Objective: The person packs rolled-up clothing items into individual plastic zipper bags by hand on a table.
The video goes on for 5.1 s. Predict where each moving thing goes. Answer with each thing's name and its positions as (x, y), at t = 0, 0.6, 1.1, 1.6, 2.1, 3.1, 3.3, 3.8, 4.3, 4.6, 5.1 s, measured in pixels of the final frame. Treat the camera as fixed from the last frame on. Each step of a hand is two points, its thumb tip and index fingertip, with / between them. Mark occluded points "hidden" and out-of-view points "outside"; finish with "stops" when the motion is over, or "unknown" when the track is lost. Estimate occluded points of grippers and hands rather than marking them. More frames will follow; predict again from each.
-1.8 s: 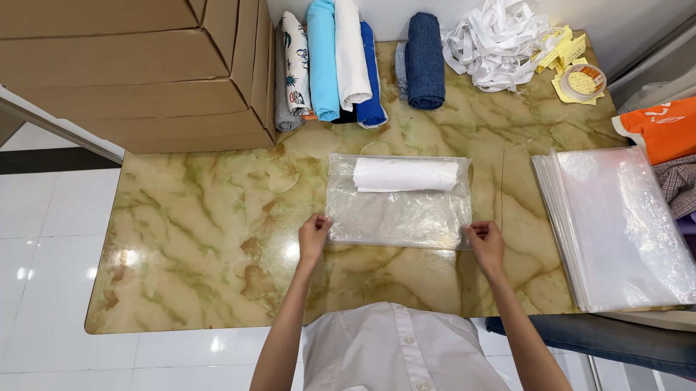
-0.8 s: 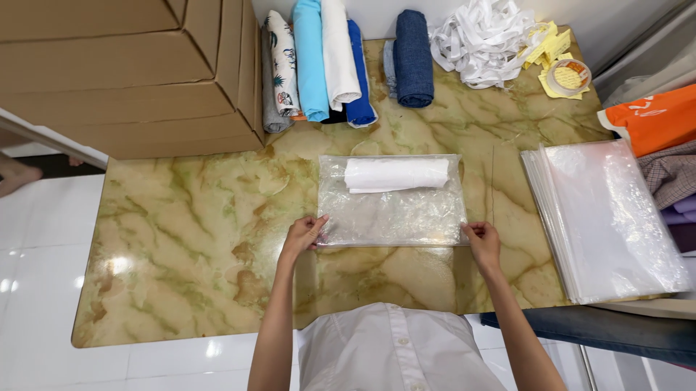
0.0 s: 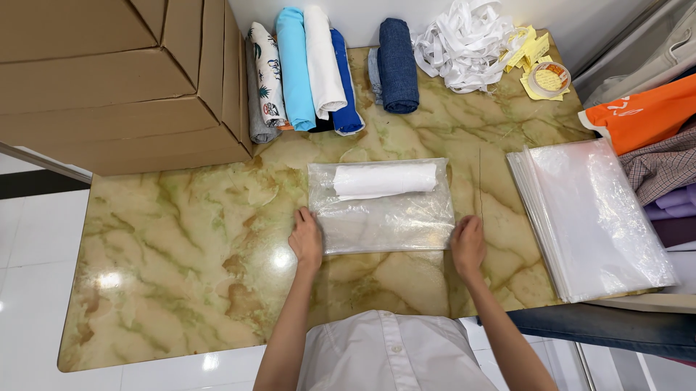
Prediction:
clear zipper bag with white rolled garment: (381, 205) (381, 205) (383, 203) (382, 203) (385, 200) (238, 246) (220, 248) (216, 251) stops
clear plastic zipper bag: hidden hidden hidden hidden hidden hidden hidden (593, 226) (605, 226) (596, 214) (404, 221)
left hand: (312, 216)/(308, 213) (366, 209)/(335, 190) (358, 220)/(354, 199) (352, 224)/(343, 204) (386, 199)/(380, 152) (233, 230)/(198, 227) (215, 235)/(180, 241) (295, 191)/(272, 180) (382, 181)/(377, 178) (405, 199)/(404, 196) (371, 208)/(371, 203)
right hand: (459, 225)/(464, 222) (403, 212)/(432, 189) (391, 227)/(386, 211) (423, 221)/(440, 200) (435, 179)/(450, 170) (446, 183)/(455, 174) (444, 186)/(454, 176) (509, 203)/(532, 184) (547, 216)/(548, 215) (544, 193)/(546, 193) (412, 203)/(422, 190)

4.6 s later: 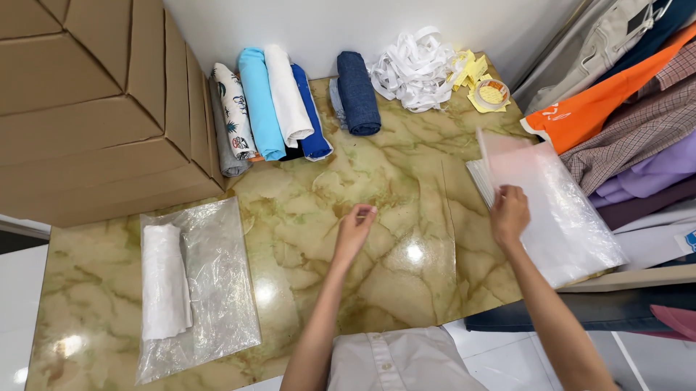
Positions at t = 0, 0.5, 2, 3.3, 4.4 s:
clear plastic zipper bag: (544, 204) (377, 232) (314, 234) (278, 252) (278, 255)
left hand: (375, 211)/(374, 209) (345, 224)/(345, 220) (224, 250)/(220, 242) (340, 208)/(344, 210) (352, 214)/(347, 207)
right hand: (499, 192)/(501, 191) (383, 214)/(391, 201) (392, 198)/(394, 197) (339, 220)/(343, 217) (360, 241)/(347, 209)

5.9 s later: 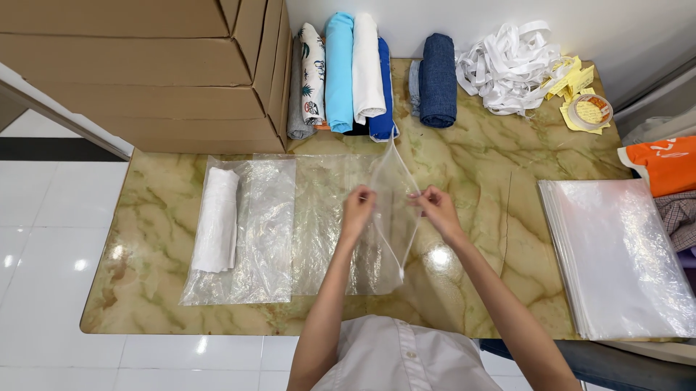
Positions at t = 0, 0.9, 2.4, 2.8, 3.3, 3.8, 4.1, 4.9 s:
clear plastic zipper bag: (328, 223) (307, 205) (315, 215) (327, 217) (331, 217) (348, 224) (347, 221) (341, 215)
white rolled garment: (368, 66) (361, 53) (462, 199) (463, 203) (467, 202) (477, 229) (478, 237) (396, 205)
left hand: (375, 193)/(375, 196) (331, 167)/(331, 172) (361, 192)/(359, 197) (389, 204)/(387, 208) (408, 206)/(411, 208) (437, 205)/(437, 213) (421, 192)/(421, 203) (435, 190)/(430, 201)
right hand: (415, 199)/(420, 204) (353, 88)/(383, 83) (454, 202)/(484, 215) (448, 195)/(481, 208) (458, 194)/(450, 200) (458, 240)/(475, 211) (469, 246)/(480, 213) (402, 212)/(401, 211)

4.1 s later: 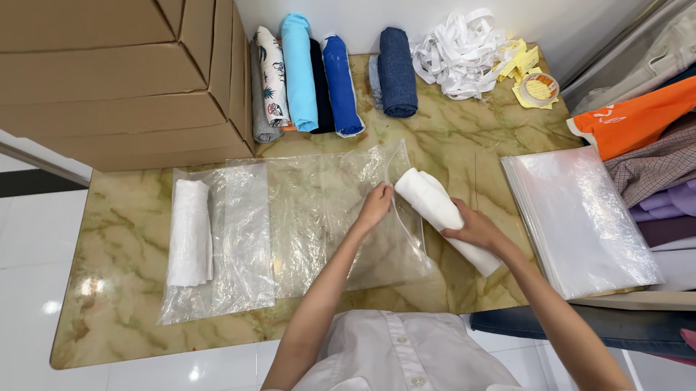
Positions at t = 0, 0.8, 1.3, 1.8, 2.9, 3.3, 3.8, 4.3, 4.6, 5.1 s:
clear plastic zipper bag: (323, 224) (315, 218) (319, 214) (319, 214) (328, 214) (330, 218) (328, 214) (342, 211) stops
white rolled garment: (447, 222) (367, 202) (372, 188) (357, 200) (339, 205) (346, 204) (319, 201) (324, 201) (314, 203) (304, 199)
left hand: (391, 186)/(393, 197) (403, 183)/(401, 194) (404, 231)/(398, 243) (409, 231)/(402, 242) (362, 203)/(351, 182) (394, 213)/(366, 190) (379, 210)/(354, 191) (378, 207)/(351, 192) (353, 209)/(349, 196) (363, 212)/(337, 195)
right hand: (442, 232)/(449, 200) (376, 208)/(376, 208) (367, 184)/(373, 198) (365, 210)/(371, 212) (403, 198)/(408, 192) (387, 202)/(406, 208) (392, 213)/(405, 216) (413, 209)/(424, 215) (411, 210)/(423, 214) (416, 206)/(425, 210)

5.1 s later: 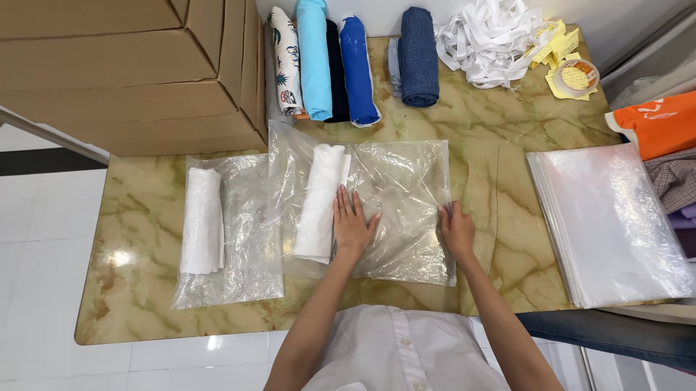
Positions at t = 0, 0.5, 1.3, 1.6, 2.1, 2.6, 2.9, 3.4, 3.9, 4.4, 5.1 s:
clear plastic zipper bag: (361, 209) (360, 211) (358, 211) (361, 211) (362, 206) (352, 214) (353, 212) (352, 209) (369, 210) (378, 218) (399, 206)
white rolled garment: (321, 203) (303, 201) (287, 195) (285, 198) (284, 207) (284, 207) (284, 207) (284, 207) (284, 207) (307, 200) (328, 183)
left hand: (382, 213)/(355, 193) (363, 196)/(343, 181) (332, 195)/(308, 177) (343, 192)/(321, 178) (365, 213)/(365, 204) (429, 234)/(427, 237) (421, 227)/(424, 230) (416, 233)/(423, 239) (401, 238)/(408, 244) (316, 247)/(297, 248) (342, 237)/(339, 241)
right hand: (438, 208)/(448, 212) (436, 209)/(445, 214) (436, 209)/(444, 214) (438, 207)/(443, 211) (447, 225)/(444, 228) (434, 224)/(439, 235) (423, 221)/(431, 229) (435, 164)/(434, 174) (468, 146)/(467, 156) (429, 150)/(432, 131) (439, 138)/(442, 143)

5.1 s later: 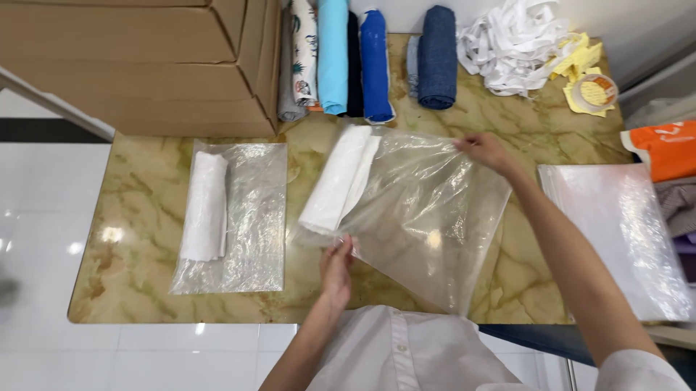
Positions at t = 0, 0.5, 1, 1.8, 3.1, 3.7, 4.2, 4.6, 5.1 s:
clear plastic zipper bag: (408, 209) (449, 221) (422, 220) (451, 151) (423, 208) stops
white rolled garment: (339, 179) (441, 176) (437, 179) (456, 145) (434, 181) stops
left hand: (349, 235)/(345, 239) (348, 170)/(352, 166) (343, 166)/(349, 170) (374, 88)/(375, 97) (373, 190)/(363, 179) (399, 192)/(400, 183) (404, 225)/(403, 199) (385, 217)/(380, 193) (433, 193)/(424, 156)
right hand: (454, 142)/(456, 148) (567, 181)/(560, 184) (523, 182)/(516, 189) (582, 116)/(576, 124) (470, 205)/(489, 188) (454, 215)/(463, 185) (431, 227)/(438, 200) (469, 228)/(479, 206) (477, 216)/(499, 198)

